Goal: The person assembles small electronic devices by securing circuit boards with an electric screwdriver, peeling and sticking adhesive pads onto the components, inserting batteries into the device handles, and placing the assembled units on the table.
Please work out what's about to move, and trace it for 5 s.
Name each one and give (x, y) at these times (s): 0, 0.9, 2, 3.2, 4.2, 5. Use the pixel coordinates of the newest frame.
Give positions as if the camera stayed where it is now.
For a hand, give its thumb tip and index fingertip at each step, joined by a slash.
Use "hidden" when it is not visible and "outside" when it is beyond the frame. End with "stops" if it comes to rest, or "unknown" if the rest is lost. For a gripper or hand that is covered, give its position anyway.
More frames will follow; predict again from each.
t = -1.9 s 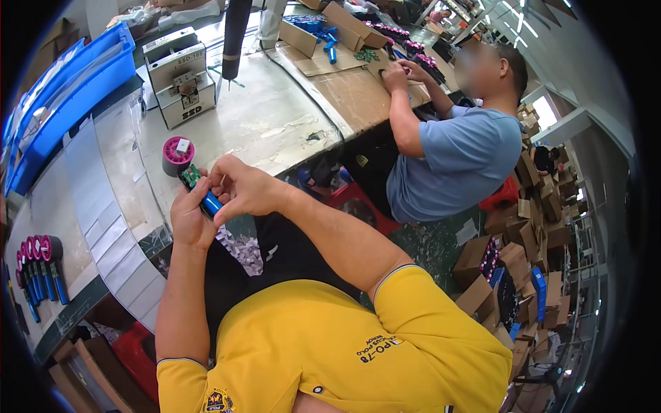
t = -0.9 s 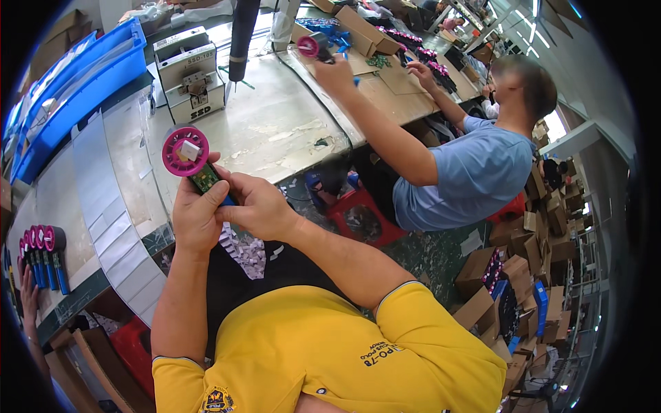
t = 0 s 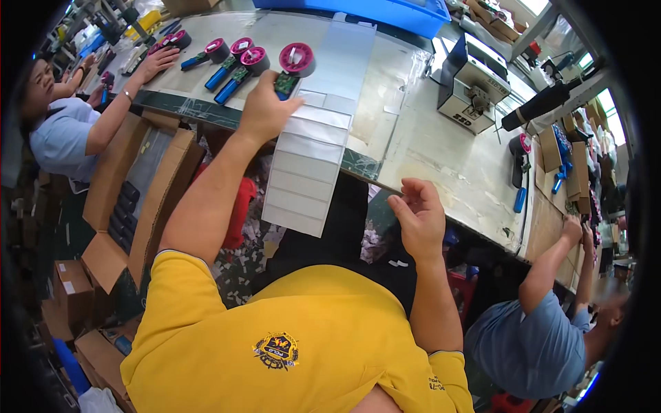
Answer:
pink and black handheld fan: (289, 76) (250, 70) (252, 42) stops
pink and black handheld fan: (518, 158) (518, 158) (510, 169) (450, 184) (452, 188) (445, 185)
left hand: (299, 100)/(284, 84) (251, 82)/(234, 74) (356, 115)/(359, 112) (431, 177)/(435, 171) (431, 178)/(432, 176) (415, 183)/(430, 171)
right hand: (390, 201)/(402, 185) (392, 212)/(394, 206) (495, 190)/(495, 189) (448, 194)/(450, 180) (446, 194)/(445, 183) (443, 192)/(440, 179)

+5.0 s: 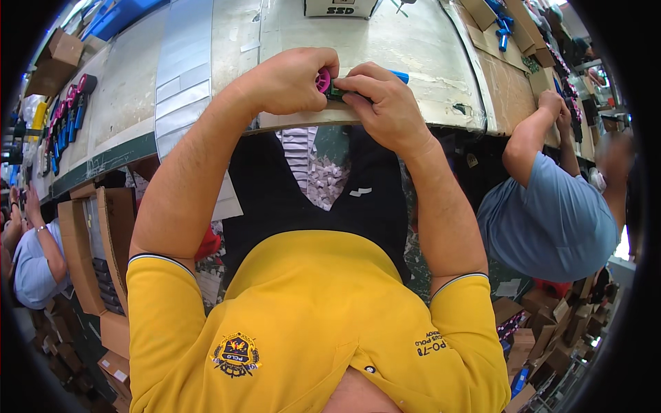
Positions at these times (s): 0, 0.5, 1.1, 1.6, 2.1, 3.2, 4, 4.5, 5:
pink and black handheld fan: (334, 89) (333, 89) (335, 89) (348, 95) stops
black electric screwdriver: hidden hidden hidden outside outside outside outside (436, 18) (434, 21)
left hand: (312, 103)/(326, 82) (314, 103)/(325, 82) (329, 95)/(330, 82) (331, 96)/(330, 85) stops
right hand: (351, 97)/(339, 85) (349, 98)/(340, 88) (349, 98)/(341, 89) outside outside outside outside (368, 22)/outside (357, 28)/outside

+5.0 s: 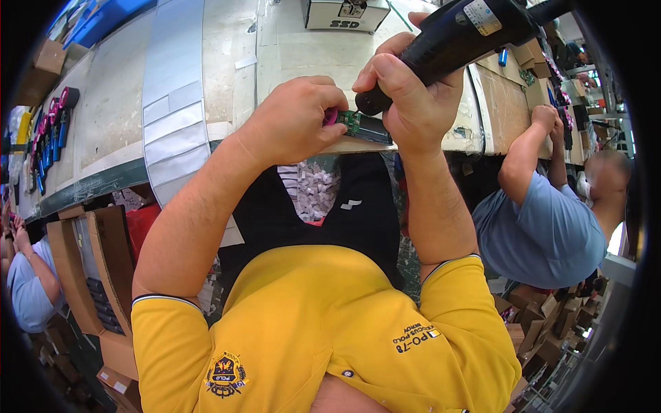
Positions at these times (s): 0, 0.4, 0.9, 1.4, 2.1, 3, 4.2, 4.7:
pink and black handheld fan: (349, 123) (349, 123) (348, 121) (343, 96) (337, 93) stops
black electric screwdriver: (446, 44) (438, 42) (445, 43) outside outside outside (451, 24) (434, 18)
left hand: (334, 127)/(336, 114) (334, 128)/(336, 115) (333, 126)/(335, 112) (329, 99)/(332, 75) (327, 104)/(311, 58) (329, 102)/(314, 61) (329, 106)/(319, 60) (329, 106)/(319, 65)
right hand: (375, 59)/(410, 3) (375, 62)/(408, 9) (397, 41)/(426, 0) outside outside outside (378, 32)/outside (366, 32)/outside

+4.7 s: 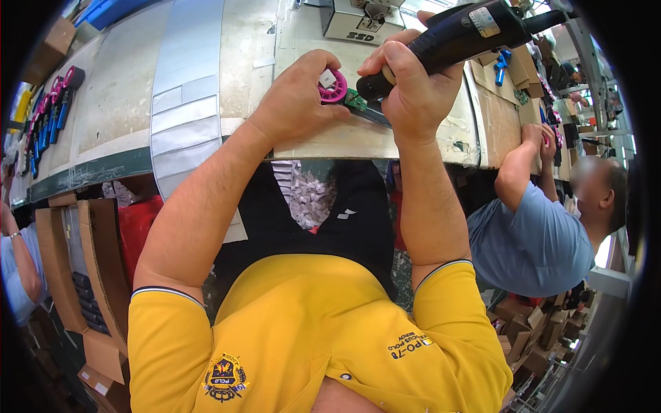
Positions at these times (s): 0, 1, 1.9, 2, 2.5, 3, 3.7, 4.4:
pink and black handheld fan: (351, 99) (351, 100) (335, 82) (335, 80) (337, 84) stops
black electric screwdriver: (452, 40) (490, 46) (477, 5) stops
long white adhesive pad sheet: (186, 98) (186, 98) (186, 98) (186, 98) (186, 98) (186, 98) (179, 149) (166, 152)
left hand: (341, 113)/(336, 73) (334, 107)/(342, 64) (317, 73)/(312, 34) (311, 66)/(305, 31) (294, 70)/(287, 59) (157, 138)/(135, 135) (169, 224)/(166, 198) (139, 148)/(157, 141)
right hand: (393, 47)/(422, 13) (438, 50)/(450, 40) (331, 123)/(342, 116) (332, 123)/(343, 116) (385, 124)/(391, 117) (302, 164)/(302, 161) (187, 155)/(180, 143) (192, 169)/(181, 151)

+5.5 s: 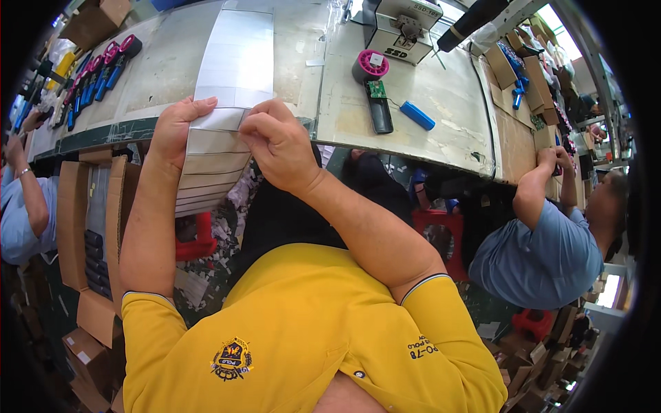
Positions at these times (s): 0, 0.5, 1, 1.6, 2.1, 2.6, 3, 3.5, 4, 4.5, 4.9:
long white adhesive pad sheet: (229, 108) (211, 92) (218, 75) stops
small adhesive pad: (246, 117) (386, 130) (400, 150) (411, 124) (386, 121) (380, 127) (378, 127) hidden hidden hidden hidden
left hand: (207, 103)/(219, 101) (204, 40)/(197, 30) (326, 88)/(327, 68) (278, 103)/(263, 110) (352, 88)/(344, 50) (381, 88)/(374, 51) (379, 87)/(374, 51) (368, 88)/(368, 52) (368, 87)/(367, 48) (365, 87)/(365, 49) (379, 88)/(375, 49)
right hand: (248, 135)/(245, 129) (387, 141)/(393, 134) (404, 161)/(410, 155) (416, 134)/(418, 132) (392, 116)/(391, 116) (385, 124)/(384, 122) (383, 127)/(380, 124) (373, 127)/(369, 122) (370, 126)/(368, 122) (367, 126)/(366, 119) (386, 125)/(383, 122)

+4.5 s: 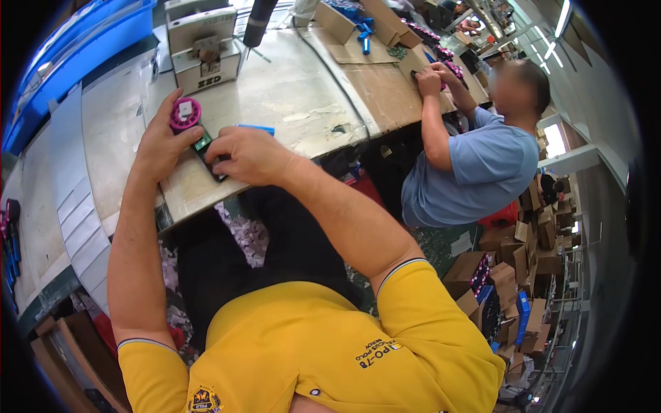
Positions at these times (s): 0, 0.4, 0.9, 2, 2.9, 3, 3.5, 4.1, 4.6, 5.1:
pink and black handheld fan: (198, 137) (210, 130) (207, 132) (213, 130) (213, 131) (214, 131) (207, 133) (193, 133) (185, 110) (179, 106)
blue cylindrical battery: (257, 130) (257, 130) (257, 130) (257, 130) (257, 130) (257, 130) (257, 130) (257, 130) (225, 132) (224, 140)
left hand: (199, 132)/(184, 91) (210, 125)/(192, 86) (210, 125)/(191, 87) (213, 123)/(192, 84) (214, 125)/(193, 85) (213, 124)/(192, 84) (205, 116)/(185, 78) (193, 128)/(201, 137) (186, 111)/(190, 106) (182, 110)/(187, 95)
right hand: (218, 169)/(213, 162) (233, 158)/(230, 157) (224, 152)/(227, 150) (230, 155)/(232, 153) (241, 167)/(242, 166) (252, 184)/(252, 184) (246, 191)/(246, 185) (207, 174)/(217, 162) (234, 137)/(232, 119) (234, 156)/(232, 144)

